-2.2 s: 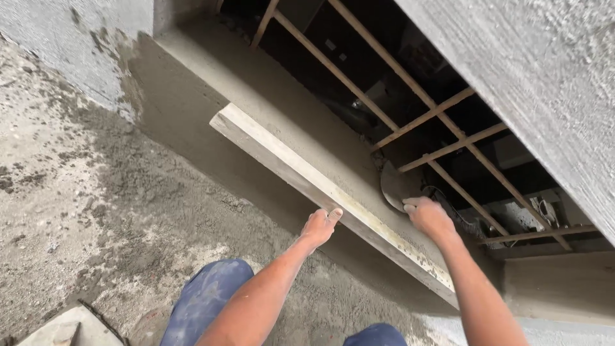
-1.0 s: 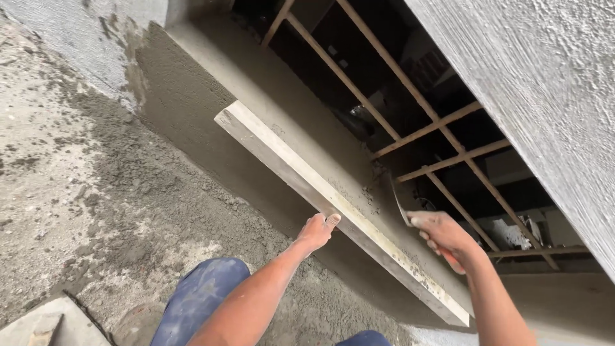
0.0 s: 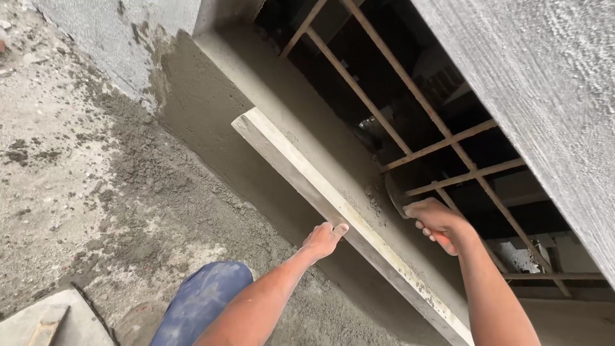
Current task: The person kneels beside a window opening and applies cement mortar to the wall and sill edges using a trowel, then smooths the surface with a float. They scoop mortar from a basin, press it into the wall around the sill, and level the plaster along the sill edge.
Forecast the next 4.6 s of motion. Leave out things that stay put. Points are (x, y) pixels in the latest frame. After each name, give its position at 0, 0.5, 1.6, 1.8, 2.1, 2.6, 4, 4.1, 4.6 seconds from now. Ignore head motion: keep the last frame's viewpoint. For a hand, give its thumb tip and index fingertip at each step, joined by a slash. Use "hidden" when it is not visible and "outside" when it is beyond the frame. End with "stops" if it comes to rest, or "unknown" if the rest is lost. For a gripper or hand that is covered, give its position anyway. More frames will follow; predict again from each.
metal trowel with orange handle: (399, 202) (389, 204) (407, 226) (420, 227) (416, 221) (418, 224) (488, 321) (490, 312) (472, 277)
long aluminium straightedge: (353, 228) (353, 225) (346, 219) (347, 220) (346, 216) (347, 219) (328, 207) stops
right hand: (410, 214)/(405, 212) (403, 218)/(396, 222) (420, 243)/(414, 240) (431, 242)/(427, 237) (420, 236)/(426, 247) (422, 242)/(423, 245) (492, 341)/(496, 344) (491, 335)/(498, 334) (486, 296)/(488, 293)

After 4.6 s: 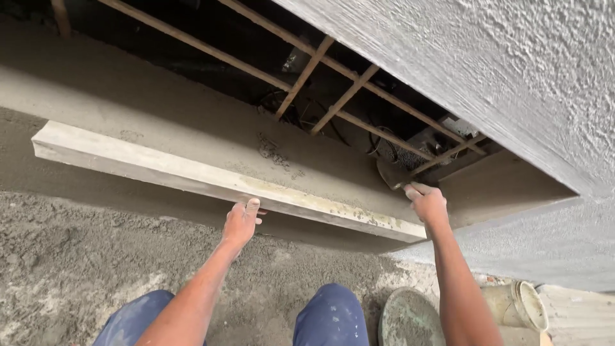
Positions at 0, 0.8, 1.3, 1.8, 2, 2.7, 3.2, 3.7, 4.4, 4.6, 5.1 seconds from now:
metal trowel with orange handle: (396, 177) (404, 181) (407, 182) (403, 180) (404, 180) (405, 180) (379, 160) (374, 158) (352, 146) (345, 152) (355, 153)
long aluminium straightedge: (234, 187) (240, 190) (239, 187) (241, 188) (237, 187) (241, 186) (244, 185) (248, 184) (249, 183) (253, 186) (257, 188)
right hand: (411, 188)/(414, 184) (417, 182)/(425, 183) (422, 189)/(426, 180) (416, 180)/(428, 177) (419, 184)/(420, 177) (416, 179)/(420, 173) (402, 171)/(401, 164) (393, 163)/(392, 159) (377, 161)/(376, 156) (367, 156)/(364, 152) (365, 157)/(364, 152)

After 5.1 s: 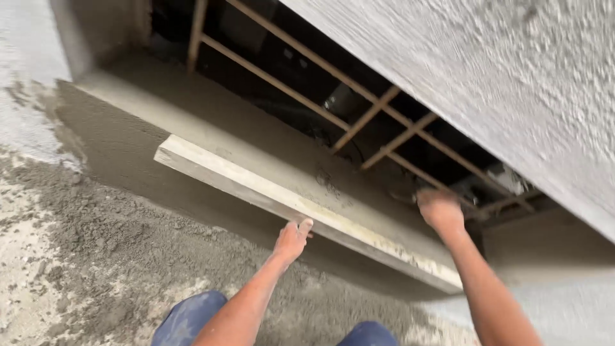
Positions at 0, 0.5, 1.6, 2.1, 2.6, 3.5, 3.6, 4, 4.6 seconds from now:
metal trowel with orange handle: (405, 192) (387, 181) (302, 142) (227, 95) (258, 114) (190, 81) (203, 87) (178, 79) (288, 128)
long aluminium straightedge: (307, 213) (306, 208) (294, 204) (285, 200) (287, 196) (282, 194) (284, 192) (279, 190) (299, 200)
right hand: (414, 197)/(413, 192) (413, 198)/(412, 190) (325, 147)/(324, 137) (243, 88)/(246, 88) (270, 108)/(271, 104) (212, 74)/(217, 81) (220, 79)/(221, 82) (200, 75)/(204, 80) (312, 133)/(317, 122)

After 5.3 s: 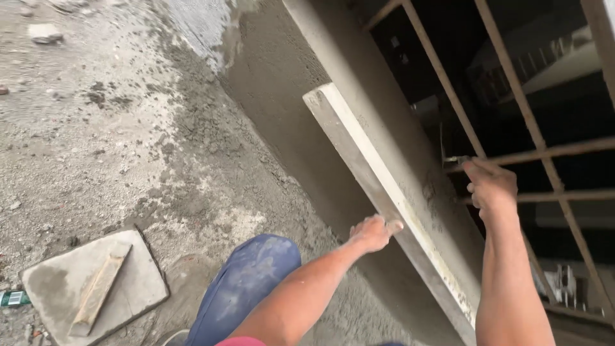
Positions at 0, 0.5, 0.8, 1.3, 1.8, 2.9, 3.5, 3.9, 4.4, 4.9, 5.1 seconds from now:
metal trowel with orange handle: (446, 150) (452, 142) (431, 116) (436, 142) (430, 136) (437, 146) (430, 163) (416, 158) (367, 79) (340, 42) (343, 36)
long aluminium straightedge: (392, 211) (393, 213) (387, 209) (389, 215) (386, 212) (380, 211) (381, 212) (377, 202) (377, 201) (372, 196) (367, 200)
left hand: (403, 224)/(383, 233) (402, 224)/(383, 232) (402, 222)/(384, 234) (399, 226)/(381, 235) (396, 225)/(378, 238) (395, 229)/(377, 239) (395, 227)/(374, 236) (393, 223)/(373, 228) (395, 223)/(374, 230) (392, 226)/(374, 230) (389, 231)/(375, 225)
right hand: (466, 164)/(471, 158) (469, 156)/(471, 153) (445, 138)/(452, 134) (449, 155)/(456, 150) (452, 163)/(454, 157) (461, 180)/(465, 171) (454, 194)/(461, 185) (436, 189)/(443, 181) (384, 103)/(388, 95) (359, 61)/(359, 53) (361, 61)/(360, 50)

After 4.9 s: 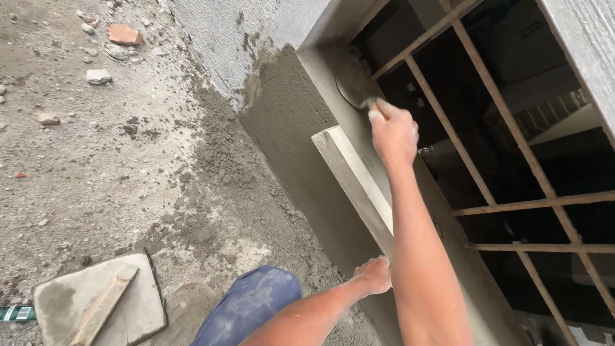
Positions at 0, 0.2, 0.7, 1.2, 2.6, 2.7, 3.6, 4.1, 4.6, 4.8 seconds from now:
metal trowel with orange handle: (357, 88) (360, 84) (444, 225) (477, 282) outside outside outside outside outside outside
long aluminium straightedge: (384, 233) (379, 236) (403, 260) (400, 258) (388, 247) (387, 245) stops
right hand: (374, 107)/(374, 99) (377, 107)/(376, 96) (452, 259)/(461, 249) (491, 327)/(502, 318) outside outside outside outside outside outside

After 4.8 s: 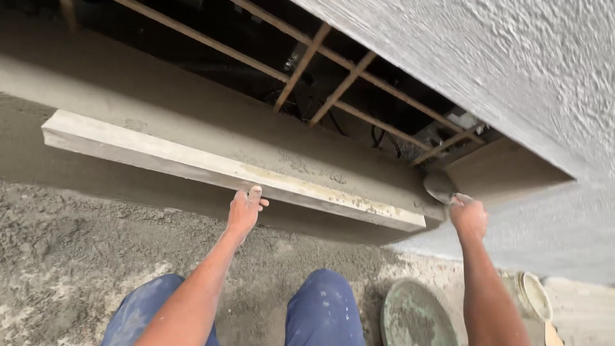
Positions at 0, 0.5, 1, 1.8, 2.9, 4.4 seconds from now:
metal trowel with orange handle: (442, 189) (371, 205) (427, 207) (401, 197) (79, 219) (257, 170)
long aluminium straightedge: (238, 176) (234, 176) (234, 178) (235, 172) (259, 179) (249, 163)
left hand: (259, 186)/(254, 199) (255, 186)/(261, 193) (254, 188)/(257, 197) (255, 185)/(254, 195) (259, 189)/(256, 191) (245, 174)/(238, 165)
right hand: (454, 202)/(457, 196) (403, 233)/(403, 224) (440, 227)/(441, 224) (415, 218)/(422, 214) (167, 256)/(151, 234) (269, 248)/(276, 233)

